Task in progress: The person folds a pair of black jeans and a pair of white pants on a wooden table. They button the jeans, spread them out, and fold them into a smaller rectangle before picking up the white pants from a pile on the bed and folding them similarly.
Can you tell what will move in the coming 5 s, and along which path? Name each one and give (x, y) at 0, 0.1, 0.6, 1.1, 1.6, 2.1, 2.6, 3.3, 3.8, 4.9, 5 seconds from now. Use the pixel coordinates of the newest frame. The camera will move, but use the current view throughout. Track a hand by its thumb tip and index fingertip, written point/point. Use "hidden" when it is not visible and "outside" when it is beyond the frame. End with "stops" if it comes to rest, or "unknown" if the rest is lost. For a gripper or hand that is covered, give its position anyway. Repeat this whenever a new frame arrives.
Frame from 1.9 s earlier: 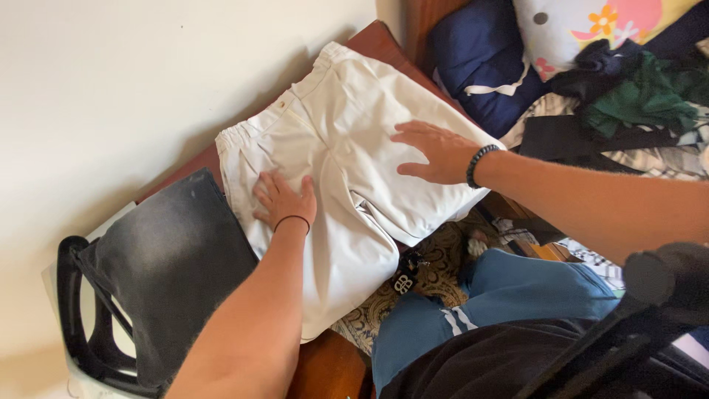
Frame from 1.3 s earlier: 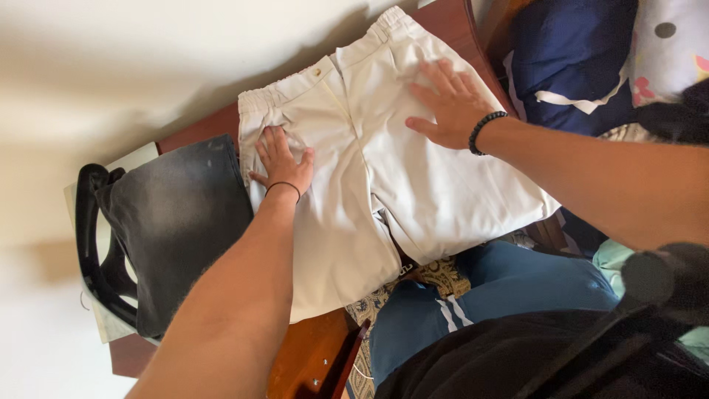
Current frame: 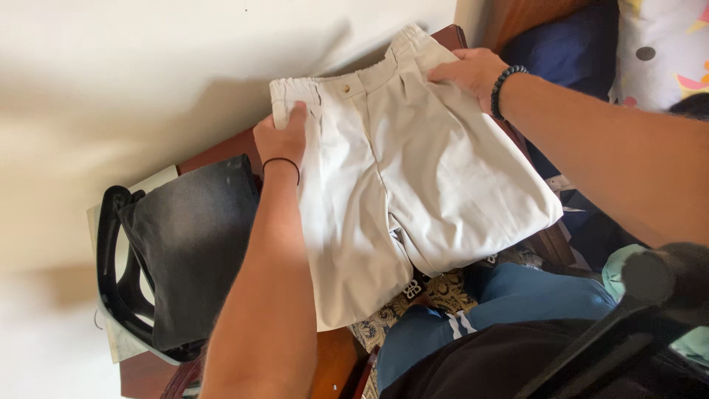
white pants: (390, 177) (391, 174) (417, 187) (501, 244) outside outside outside (645, 368) outside (635, 396) (616, 374)
left hand: (305, 104)/(302, 116) (301, 95)/(301, 111) (351, 62)/(340, 80) (488, 106)/(443, 82) outside outside outside/(573, 250) outside outside (573, 390)/(464, 253) (539, 377)/(467, 265)
right hand: (428, 76)/(431, 70) (426, 75)/(426, 66) (409, 55)/(409, 65) (489, 72)/(485, 108) outside outside outside outside outside outside outside

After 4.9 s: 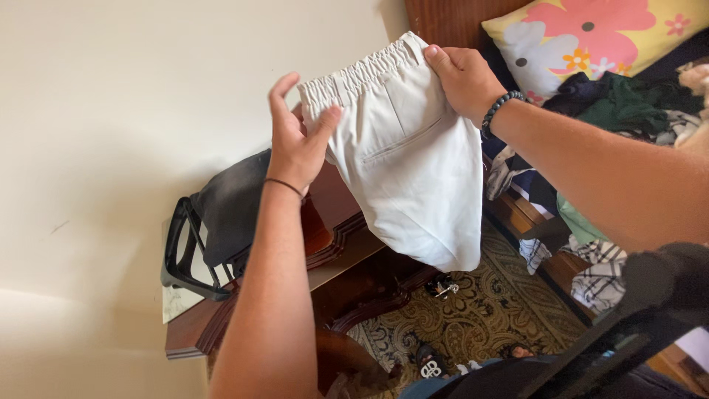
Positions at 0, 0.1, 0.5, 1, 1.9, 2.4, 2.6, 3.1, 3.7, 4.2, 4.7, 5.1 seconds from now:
white pants: (408, 155) (407, 156) (382, 124) (356, 87) (356, 149) (339, 118) (342, 123) (345, 127) (342, 123) stops
left hand: (336, 114)/(296, 83) (347, 137)/(315, 107) (305, 97)/(308, 95) (289, 43)/(292, 53) (295, 112)/(297, 120) (333, 121)/(308, 110) (335, 133)/(308, 124) (341, 112)/(337, 95) (343, 109)/(336, 93) (344, 102)/(336, 87) stops
right hand: (428, 50)/(420, 70) (422, 53)/(416, 76) (374, 28)/(378, 47) (344, 7)/(349, 16) (344, 115)/(340, 106) (353, 126)/(346, 113) (352, 122)/(346, 105) (351, 130)/(344, 111) (350, 129)/(340, 108) (349, 127)/(339, 107) (352, 128)/(344, 108) (371, 144)/(351, 133)

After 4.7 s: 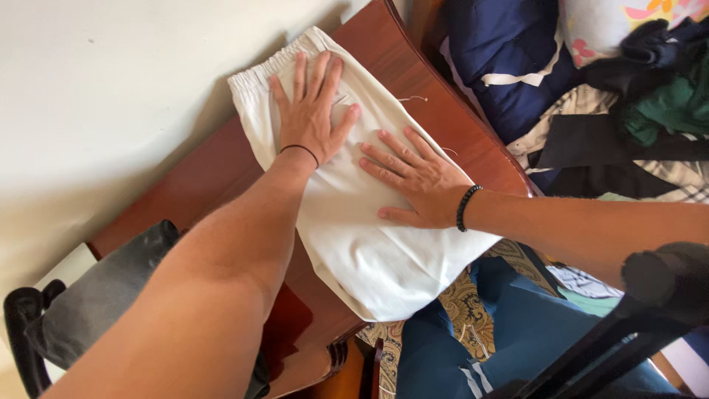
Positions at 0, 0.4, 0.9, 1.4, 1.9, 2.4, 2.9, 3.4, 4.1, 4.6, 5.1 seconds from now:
white pants: (354, 183) (354, 175) (357, 175) (368, 170) (377, 177) (377, 213) (377, 221) (378, 221) (379, 219) (381, 217) (376, 209)
left hand: (356, 108)/(336, 59) (355, 108)/(335, 60) (344, 98)/(334, 62) (347, 91)/(335, 53) (331, 268)/(333, 266) (368, 297)/(362, 303) (317, 293)/(342, 283) (313, 299)/(322, 305) (308, 268)/(318, 259) (319, 250)/(339, 249) (304, 260)/(302, 252)
right hand: (380, 217)/(361, 159) (423, 274)/(381, 239) (370, 232)/(333, 196) (418, 309)/(364, 289) (421, 291)/(373, 284) (407, 293)/(381, 289) (412, 287)/(395, 270) (417, 294)/(396, 271) (417, 298)/(394, 267) (415, 291)/(392, 264) (416, 290)/(392, 264)

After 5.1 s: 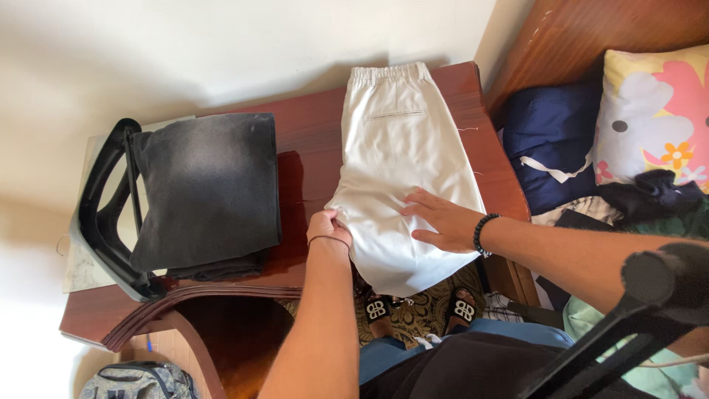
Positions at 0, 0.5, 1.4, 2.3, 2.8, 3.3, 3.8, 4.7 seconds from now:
white pants: (405, 177) (402, 175) (400, 175) (387, 169) (382, 158) (375, 160) (373, 160) (371, 174)
left hand: (332, 207)/(331, 202) (325, 205)/(331, 198) (325, 219)/(323, 219) (312, 215)/(311, 221) (317, 229)/(320, 231) (324, 246)/(325, 251) (327, 249)/(318, 254) (346, 211)/(334, 186)
right hand: (416, 235)/(404, 214) (413, 235)/(402, 213) (342, 149)/(322, 155) (333, 144)/(331, 147) (327, 139)/(328, 144) (330, 135)/(329, 139) (328, 135)/(326, 138) (346, 161)/(338, 150)

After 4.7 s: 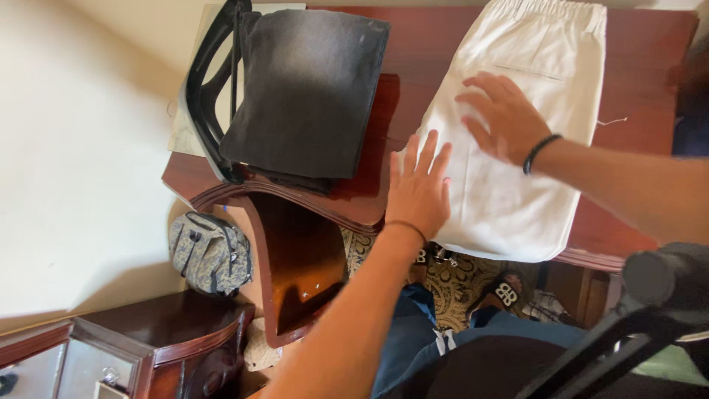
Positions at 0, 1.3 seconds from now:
left hand: (443, 181)/(440, 145) (409, 300)/(384, 293)
right hand: (466, 116)/(462, 98) (461, 142)/(465, 91)

